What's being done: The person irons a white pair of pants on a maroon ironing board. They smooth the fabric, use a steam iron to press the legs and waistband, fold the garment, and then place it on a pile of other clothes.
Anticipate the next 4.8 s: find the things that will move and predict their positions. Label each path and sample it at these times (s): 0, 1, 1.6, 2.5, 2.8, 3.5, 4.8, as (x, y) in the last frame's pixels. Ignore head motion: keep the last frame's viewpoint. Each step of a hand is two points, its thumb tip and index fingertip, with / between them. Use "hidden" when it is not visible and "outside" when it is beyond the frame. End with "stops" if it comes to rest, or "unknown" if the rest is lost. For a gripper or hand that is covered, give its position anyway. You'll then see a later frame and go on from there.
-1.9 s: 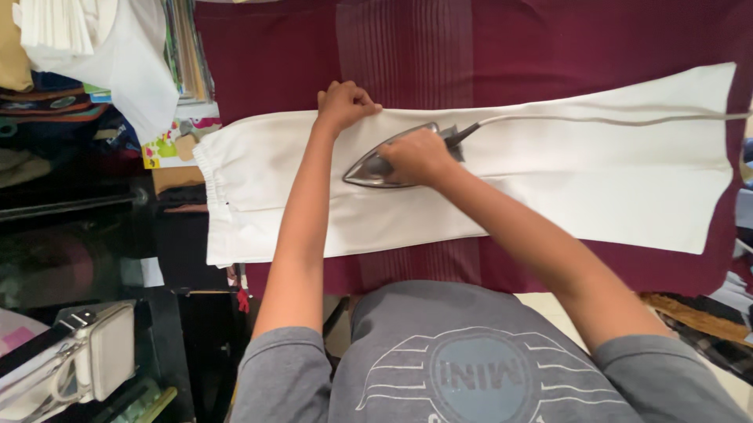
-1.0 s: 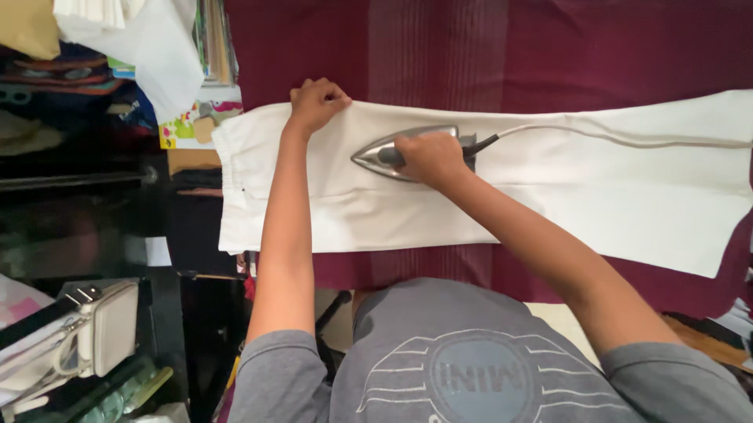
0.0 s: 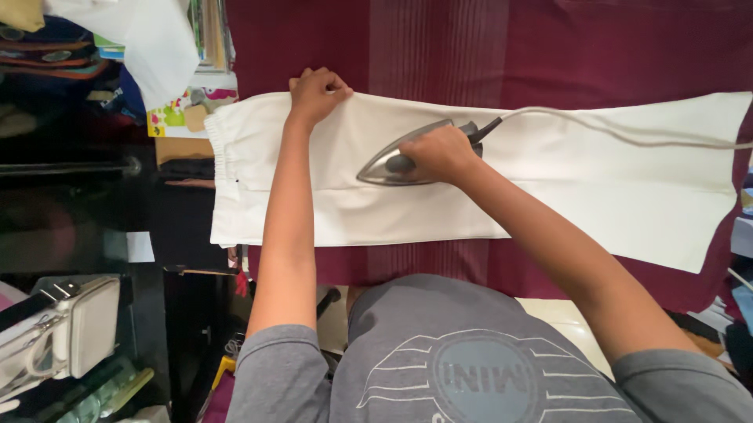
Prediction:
silver and grey corded iron: (420, 155) (511, 140) (578, 160) (575, 208) (527, 202) (583, 199) (521, 204)
left hand: (350, 92)/(342, 94) (354, 96)/(347, 96) (450, 117)/(433, 122) (438, 236)/(449, 230) (441, 235)/(449, 233) (441, 234)/(448, 234) (435, 239)/(440, 235)
right hand: (404, 170)/(411, 154) (494, 140)/(510, 130) (561, 169)/(587, 160) (553, 216)/(575, 207) (509, 213)/(526, 196) (560, 208)/(579, 197) (505, 211)/(518, 200)

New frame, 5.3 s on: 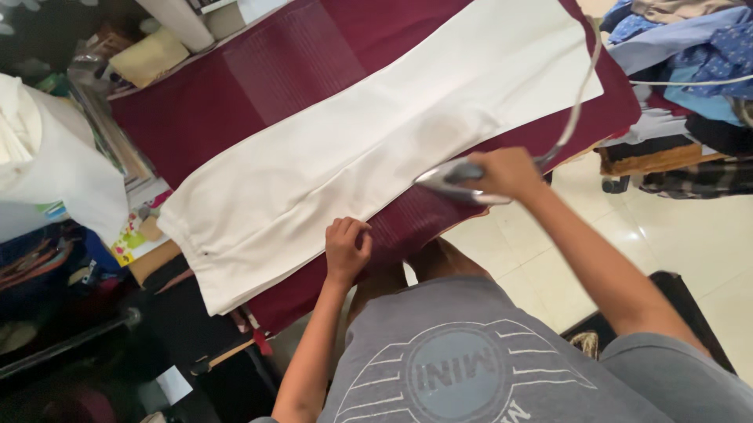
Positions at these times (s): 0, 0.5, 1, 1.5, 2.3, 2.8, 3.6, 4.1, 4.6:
silver and grey corded iron: (473, 180) (497, 114) (490, 118) (427, 148) (427, 151) (544, 113) (539, 106) (544, 95) (428, 90)
left hand: (366, 233)/(367, 229) (391, 205)/(395, 206) (372, 201)/(382, 204) (365, 203)/(377, 206) (372, 201)/(381, 205) (366, 203)/(375, 207) (368, 203)/(376, 207) (368, 205)/(377, 208) (353, 160)/(335, 146)
right hand: (461, 180)/(465, 166) (480, 127)/(489, 106) (470, 130)/(493, 110) (414, 159)/(423, 140) (416, 164)/(424, 144) (525, 125)/(548, 105) (525, 119)/(545, 101) (528, 103)/(542, 78) (425, 98)/(426, 76)

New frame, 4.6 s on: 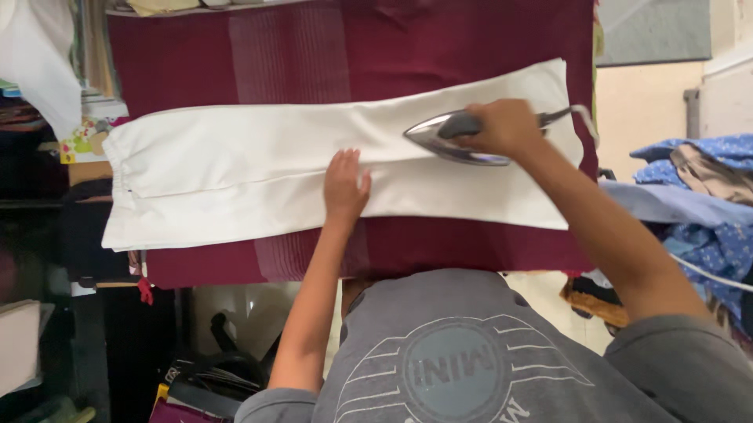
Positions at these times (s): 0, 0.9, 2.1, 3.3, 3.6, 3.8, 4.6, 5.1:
silver and grey corded iron: (465, 135) (405, 106) (497, 147) (577, 70) (547, 27) (427, 47) stops
left hand: (368, 169)/(357, 149) (373, 171)/(352, 142) (403, 141)/(404, 112) (409, 150)/(404, 114) (411, 149)/(409, 112) (409, 148)/(405, 113) (442, 216)/(453, 190) (429, 221)/(434, 194)
right hand: (459, 141)/(468, 122) (395, 119)/(409, 106) (479, 161)/(490, 145) (543, 83)/(570, 66) (514, 46)/(531, 20) (560, 73)/(583, 33) (529, 209)/(541, 217) (504, 205)/(529, 197)

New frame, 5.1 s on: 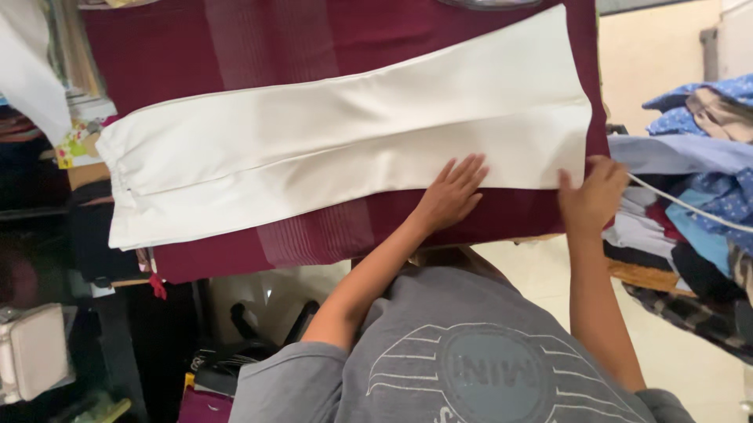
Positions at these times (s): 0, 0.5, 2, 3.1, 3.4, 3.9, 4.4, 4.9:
white pants: (359, 141) (359, 141) (422, 167) (428, 153) (412, 140) (396, 156) stops
left hand: (480, 195)/(486, 165) (264, 229)/(235, 217) (78, 111)/(77, 99) (179, 127)/(158, 103) (201, 116)/(196, 113) (201, 123)/(190, 114) (276, 160)/(256, 129) (431, 189)/(435, 157)
right hand: (558, 175)/(588, 165) (531, 168)/(520, 161) outside (503, 64)/(509, 45) (297, 214)/(284, 188) (253, 241)/(235, 216) (319, 182)/(317, 159) (601, 177)/(598, 183)

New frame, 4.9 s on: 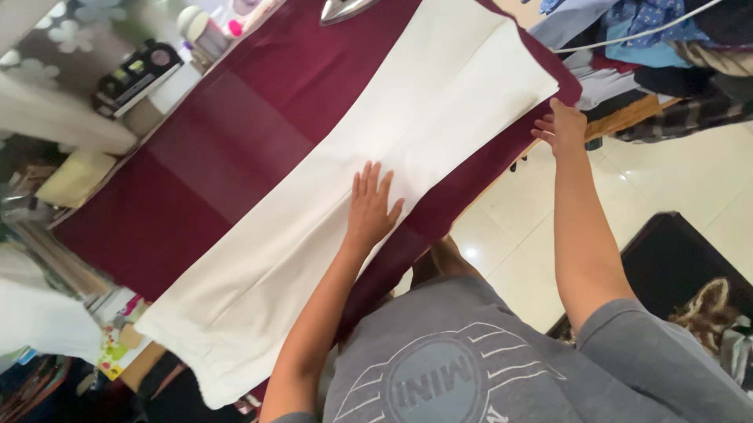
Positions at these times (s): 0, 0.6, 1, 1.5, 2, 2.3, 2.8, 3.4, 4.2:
white pants: (359, 194) (359, 194) (359, 194) (362, 195) (371, 209) (375, 200) (351, 223) (368, 207) (372, 186)
left hand: (402, 199)/(389, 170) (444, 209)/(440, 174) (492, 141)/(488, 137) (524, 134)/(524, 138) (474, 95)/(457, 81) (368, 152)/(363, 140) (397, 142)/(376, 153) (376, 138)/(380, 145) (376, 173)/(357, 188)
right hand: (552, 98)/(554, 103) (545, 133)/(566, 127) (546, 144)/(565, 140) (555, 145)/(568, 146) (463, 205)/(463, 205) (430, 266)/(424, 263) (430, 199)/(443, 185) (439, 229)/(456, 222) (388, 221)/(405, 201)

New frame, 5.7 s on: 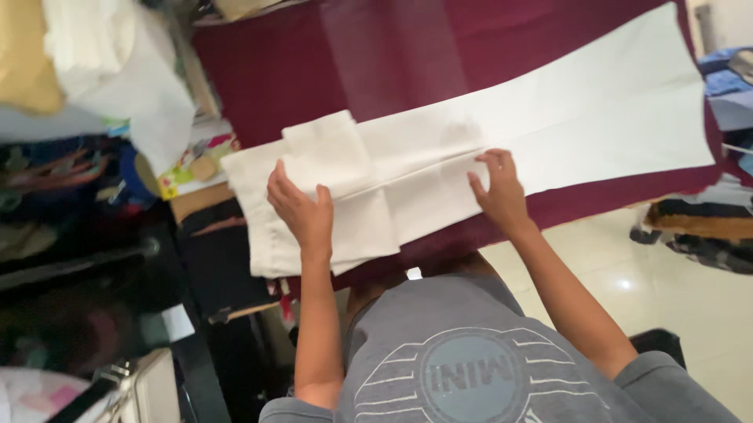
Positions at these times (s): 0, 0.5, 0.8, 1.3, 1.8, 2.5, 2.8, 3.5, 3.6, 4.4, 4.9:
silver and grey corded iron: outside outside outside (455, 90) (444, 137) (425, 141) (385, 130) (304, 133) (323, 134) (420, 141) (429, 123)
white pants: (453, 159) (462, 151) (462, 151) (462, 151) (467, 154) (467, 162) (458, 158) (437, 162) (438, 163) (455, 166) (460, 159)
left hand: (320, 188)/(282, 164) (472, 148)/(451, 116) (462, 145)/(445, 120) (343, 161)/(339, 163) (363, 106)/(350, 121) (353, 176)/(359, 192) (356, 179)/(362, 191) (354, 184)/(362, 194) (354, 184)/(362, 194) (352, 184)/(361, 194) (376, 176)/(362, 166)
right hand: (470, 174)/(478, 159) (600, 27)/outside outside (448, 99)/(451, 73) (433, 152)/(445, 132) (411, 148)/(420, 130) (371, 142)/(384, 123) (294, 147)/(299, 128) (312, 149)/(320, 130) (411, 157)/(417, 134) (418, 130)/(427, 113)

